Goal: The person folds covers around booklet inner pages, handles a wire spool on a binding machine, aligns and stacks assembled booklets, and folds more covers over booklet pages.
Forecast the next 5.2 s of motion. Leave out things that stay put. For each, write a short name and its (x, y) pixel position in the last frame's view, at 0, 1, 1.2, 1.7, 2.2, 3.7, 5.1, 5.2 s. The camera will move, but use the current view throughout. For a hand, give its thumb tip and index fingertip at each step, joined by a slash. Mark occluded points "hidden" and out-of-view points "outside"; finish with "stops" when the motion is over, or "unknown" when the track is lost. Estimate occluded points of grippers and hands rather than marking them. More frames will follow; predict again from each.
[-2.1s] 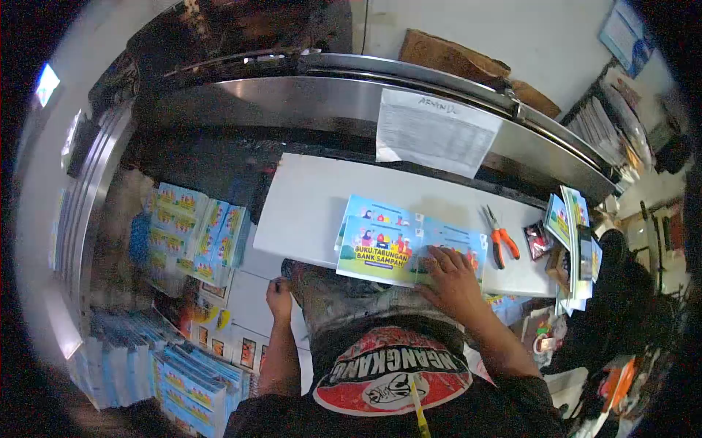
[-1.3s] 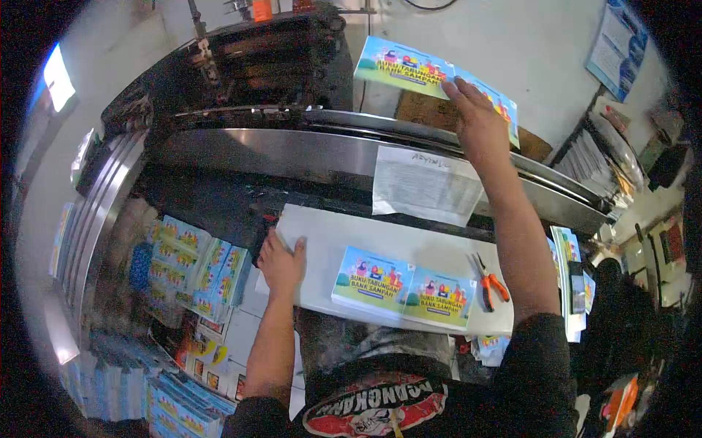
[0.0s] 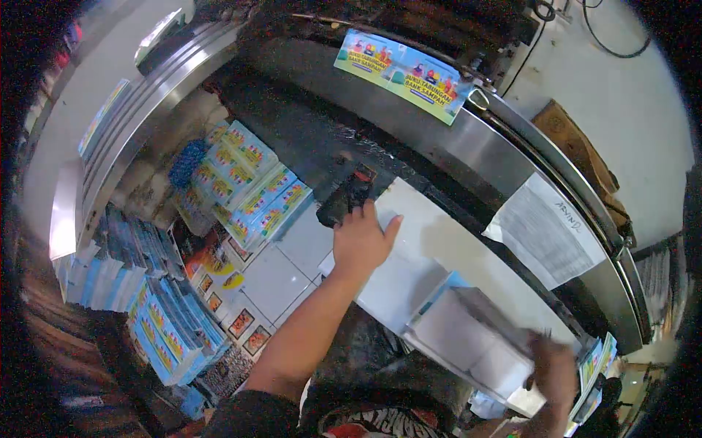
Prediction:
blue and yellow booklet: (483, 334) (172, 31) stops
blue and yellow booklet: hidden (470, 331) (473, 322) (613, 100) (213, 30) stops
blue and yellow booklet: hidden hidden hidden (474, 330) (468, 325) (393, 68) stops
blue and yellow booklet: hidden hidden hidden hidden hidden (466, 331) (552, 177) (552, 177)
right hand: (531, 355)/(531, 341) (467, 376)/(487, 343) (484, 375)/(492, 350) (632, 184)/(635, 151) (472, 364)/(489, 330) (464, 378)/(484, 341) (491, 333)/(503, 308) (468, 374)/(484, 336)

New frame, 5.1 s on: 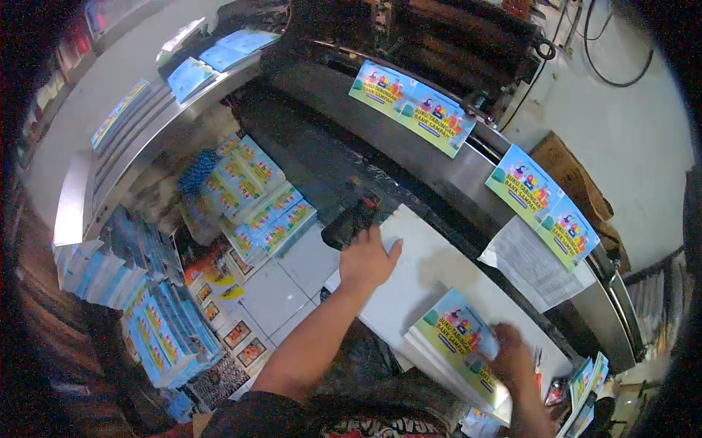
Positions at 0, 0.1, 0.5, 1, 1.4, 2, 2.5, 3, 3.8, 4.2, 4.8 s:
blue and yellow booklet: (466, 345) (462, 343) (460, 356) (576, 140) (376, 105) (376, 105) (376, 105) (376, 105) hidden hidden hidden
blue and yellow booklet: hidden hidden hidden (469, 346) (457, 342) (494, 330) (538, 176) (411, 108) stops
blue and yellow booklet: hidden hidden hidden hidden hidden hidden (465, 347) (457, 342) (611, 137) (402, 119) (402, 119)
blue and yellow booklet: hidden hidden hidden hidden hidden hidden hidden hidden (465, 351) (465, 351) (449, 351)
right hand: (483, 350)/(495, 327) (460, 389)/(477, 352) (474, 391)/(490, 355) (608, 219)/(613, 188) (483, 364)/(492, 343) (532, 357)/(532, 353) (570, 223)/(566, 201) (472, 374)/(477, 353) (613, 206)/(617, 180) (512, 313)/(515, 300) (453, 384)/(473, 348)

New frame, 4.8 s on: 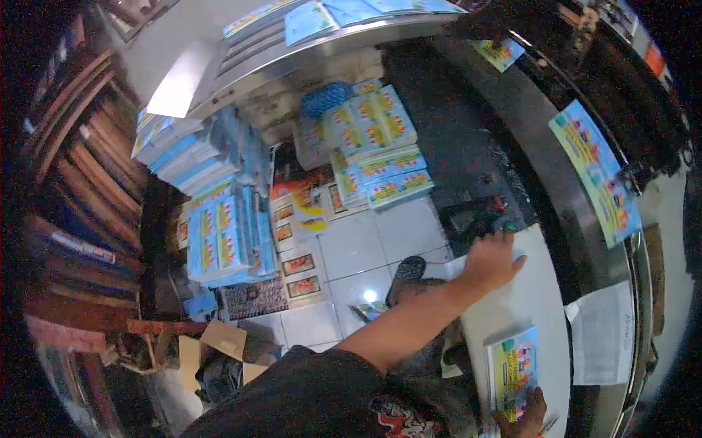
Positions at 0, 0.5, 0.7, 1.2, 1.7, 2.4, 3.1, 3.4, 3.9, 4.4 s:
blue and yellow booklet: (516, 378) (673, 307) (659, 268) (580, 144) (580, 144) (580, 144) (580, 144) hidden hidden hidden
blue and yellow booklet: hidden (517, 383) (517, 383) (521, 374) (624, 344) (586, 143) stops
blue and yellow booklet: hidden hidden hidden hidden (522, 381) (526, 372) (665, 325) (656, 265) (600, 153) (600, 153)
blue and yellow booklet: hidden hidden hidden hidden hidden hidden (524, 382) (524, 382) (522, 372) (548, 376)

